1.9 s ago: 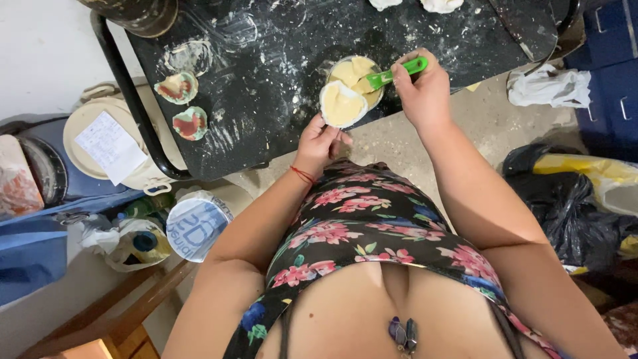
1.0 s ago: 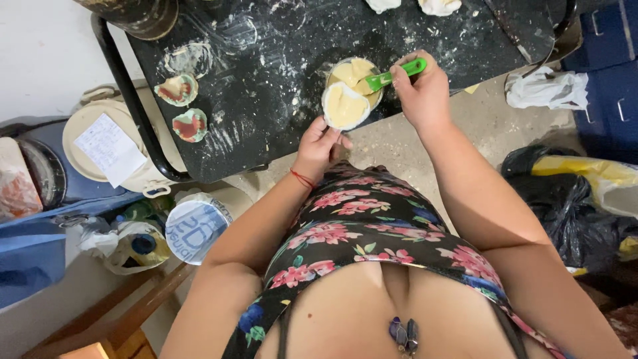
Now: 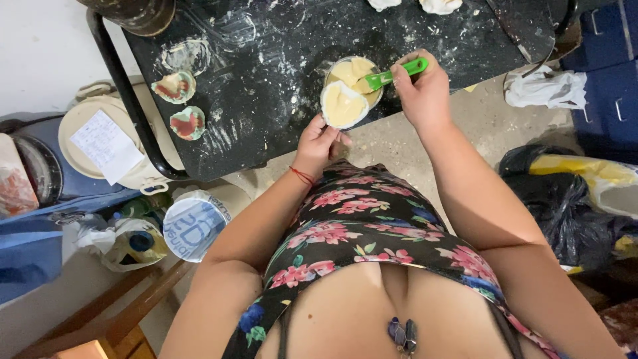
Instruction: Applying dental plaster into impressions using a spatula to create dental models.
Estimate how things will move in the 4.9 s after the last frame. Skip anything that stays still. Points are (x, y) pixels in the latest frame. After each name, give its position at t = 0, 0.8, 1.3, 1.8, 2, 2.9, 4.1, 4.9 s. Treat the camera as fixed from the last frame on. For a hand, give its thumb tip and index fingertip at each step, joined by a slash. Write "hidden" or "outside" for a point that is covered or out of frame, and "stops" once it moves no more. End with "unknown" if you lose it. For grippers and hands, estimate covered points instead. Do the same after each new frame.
white dental impression tray with yellow plaster: (344, 105) (344, 105) (345, 105) (345, 106) (345, 106) (320, 95) (340, 97) (316, 91)
green plastic spatula: (389, 76) (389, 76) (391, 77) (390, 77) (390, 77) (396, 82) (380, 119) (400, 90)
left hand: (338, 124)/(340, 113) (337, 124)/(341, 113) (337, 124)/(341, 114) (337, 125)/(341, 114) (337, 125)/(341, 114) (318, 118)/(315, 99) (331, 119)/(333, 121) (317, 117)/(321, 109)
right hand: (397, 67)/(399, 73) (398, 68)/(399, 73) (399, 69)/(400, 73) (399, 69)/(399, 74) (399, 70)/(401, 74) (395, 88)/(396, 77) (385, 135)/(386, 123) (410, 92)/(411, 83)

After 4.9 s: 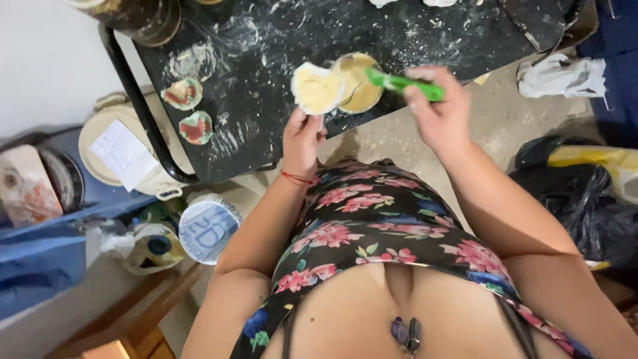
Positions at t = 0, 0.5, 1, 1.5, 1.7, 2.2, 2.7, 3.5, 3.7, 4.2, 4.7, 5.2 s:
white dental impression tray with yellow plaster: (317, 89) (318, 91) (320, 92) (344, 94) (345, 94) (343, 95) (346, 102) (345, 101) (347, 101) (347, 100) (343, 99) (323, 89)
green plastic spatula: (399, 84) (387, 103) (403, 85) (392, 107) (392, 106) (399, 94) (388, 76) (388, 73) (388, 74) (390, 75) (388, 79) (390, 96)
left hand: (318, 114)/(323, 106) (322, 112)/(320, 92) (318, 114)/(320, 107) (335, 116)/(338, 120) (336, 115)/(338, 119) (335, 117)/(336, 116) (340, 121)/(344, 113) (341, 120)/(344, 112) (341, 121)/(344, 110) (340, 121)/(344, 111) (336, 121)/(340, 112) (325, 110)/(321, 92)
right hand: (409, 85)/(409, 76) (392, 109)/(393, 99) (428, 88)/(421, 83) (404, 128)/(405, 114) (408, 123)/(406, 112) (416, 108)/(418, 97) (391, 71)/(393, 74) (393, 68)/(396, 69) (393, 67)/(396, 68) (395, 70)/(397, 71) (387, 79)/(387, 75) (396, 93)/(400, 88)

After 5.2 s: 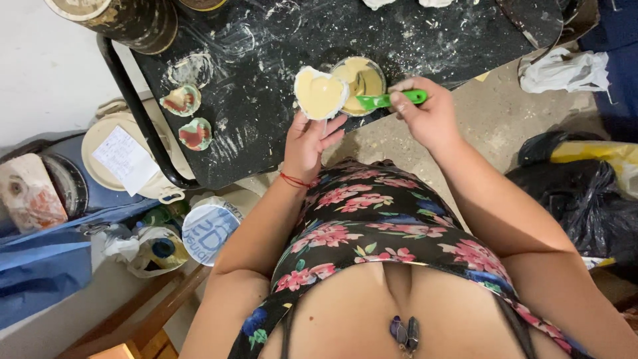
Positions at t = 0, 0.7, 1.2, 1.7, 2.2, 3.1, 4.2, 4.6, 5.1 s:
white dental impression tray with yellow plaster: (320, 94) (332, 97) (339, 99) (314, 92) (316, 95) (342, 100) (338, 97) (317, 90) (332, 30)
green plastic spatula: (387, 100) (390, 100) (382, 111) (394, 84) (382, 110) (386, 109) (398, 113) (406, 94) (383, 99)
left hand: (322, 115)/(318, 97) (328, 121)/(332, 119) (332, 121)/(335, 124) (315, 112)/(318, 108) (319, 117)/(315, 100) (336, 123)/(337, 129) (330, 121)/(334, 119) (309, 114)/(312, 112) (310, 52)/(312, 54)
right hand: (392, 96)/(396, 91) (393, 114)/(403, 96) (393, 128)/(393, 115) (401, 90)/(399, 84) (389, 112)/(388, 104) (399, 130)/(401, 119) (415, 127)/(417, 120) (429, 98)/(426, 92) (392, 88)/(390, 85)

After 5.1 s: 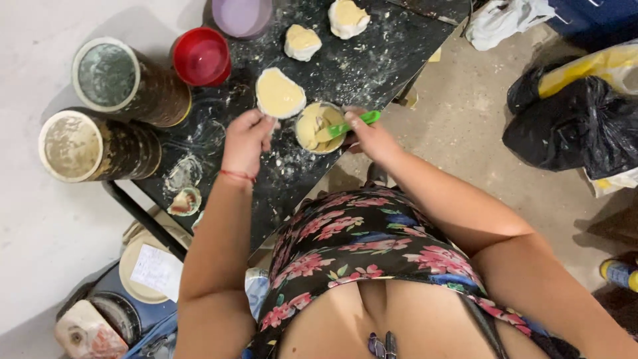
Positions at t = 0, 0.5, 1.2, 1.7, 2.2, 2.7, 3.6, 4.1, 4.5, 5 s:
white dental impression tray with yellow plaster: (279, 94) (334, 68) (345, 60) stops
green plastic spatula: (347, 126) (422, 94) (455, 44) (373, 47) (288, 115) (303, 136) (365, 86) (368, 72) (343, 61) (336, 49)
gray plaster mixing bowl: (322, 128) (389, 105) (422, 57) (359, 86) (314, 123) (268, 115) (308, 92) (313, 78) (310, 69) (314, 72)
left hand: (269, 118)/(272, 119) (327, 83)/(323, 82) (337, 92)/(326, 91) (335, 67)/(361, 56) (283, 96)/(302, 78) (246, 111)/(248, 89) (272, 77)/(292, 64) (293, 68)/(292, 49) (290, 69)/(284, 43) (301, 72)/(299, 43)
right hand: (349, 114)/(348, 112) (423, 82)/(416, 83) (453, 29)/(446, 32) (371, 48)/(370, 31) (298, 92)/(295, 101) (318, 152)/(315, 138) (395, 74)/(382, 76) (394, 74)/(390, 64) (370, 63)/(349, 63) (358, 27)/(353, 35)

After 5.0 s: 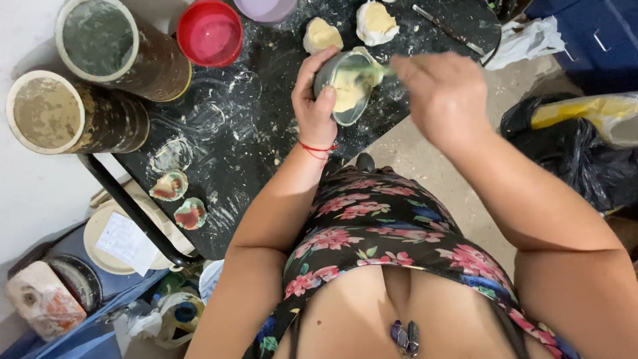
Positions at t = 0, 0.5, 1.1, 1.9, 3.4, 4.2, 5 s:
green plastic spatula: (375, 72) (352, 122) (382, 66) (386, 66) (348, 123) (400, 81) (392, 77)
gray plaster mixing bowl: (344, 88) (339, 83) (306, 121) (307, 123) (352, 100) (362, 98) (309, 112)
left hand: (332, 88)/(334, 54) (314, 86)/(321, 54) (269, 121)/(288, 96) (270, 120)/(291, 95) (331, 92)/(344, 62) (351, 95)/(355, 66) (304, 100)/(304, 84)
right hand: (404, 55)/(396, 61) (369, 135)/(358, 134) (397, 76)/(394, 61) (407, 84)/(397, 61) (383, 151)/(366, 127) (421, 89)/(418, 73) (400, 97)/(404, 85)

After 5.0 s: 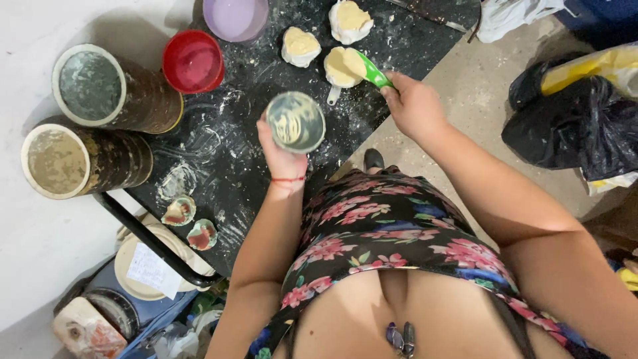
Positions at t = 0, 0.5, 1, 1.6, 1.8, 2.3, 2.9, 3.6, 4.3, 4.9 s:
green plastic spatula: (374, 74) (371, 66) (375, 67) (384, 72) (378, 71) (365, 81) (377, 108) (245, 210) outside outside
gray plaster mixing bowl: (294, 123) (304, 141) (305, 141) (305, 141) (306, 143) (303, 146) (307, 116) (274, 202) (281, 355) outside
left hand: (286, 112)/(286, 96) (274, 140)/(284, 123) (276, 140)/(287, 121) (275, 141)/(287, 121) (275, 142)/(288, 122) (271, 139)/(285, 121) (274, 108)/(292, 93) (227, 188)/(265, 168) outside/(248, 354) outside
right hand: (384, 92)/(387, 79) (401, 81)/(385, 58) (408, 87)/(392, 62) (415, 91)/(403, 66) (405, 82)/(395, 61) (395, 90)/(380, 71) (404, 107)/(391, 103) (254, 184)/(239, 191) unknown

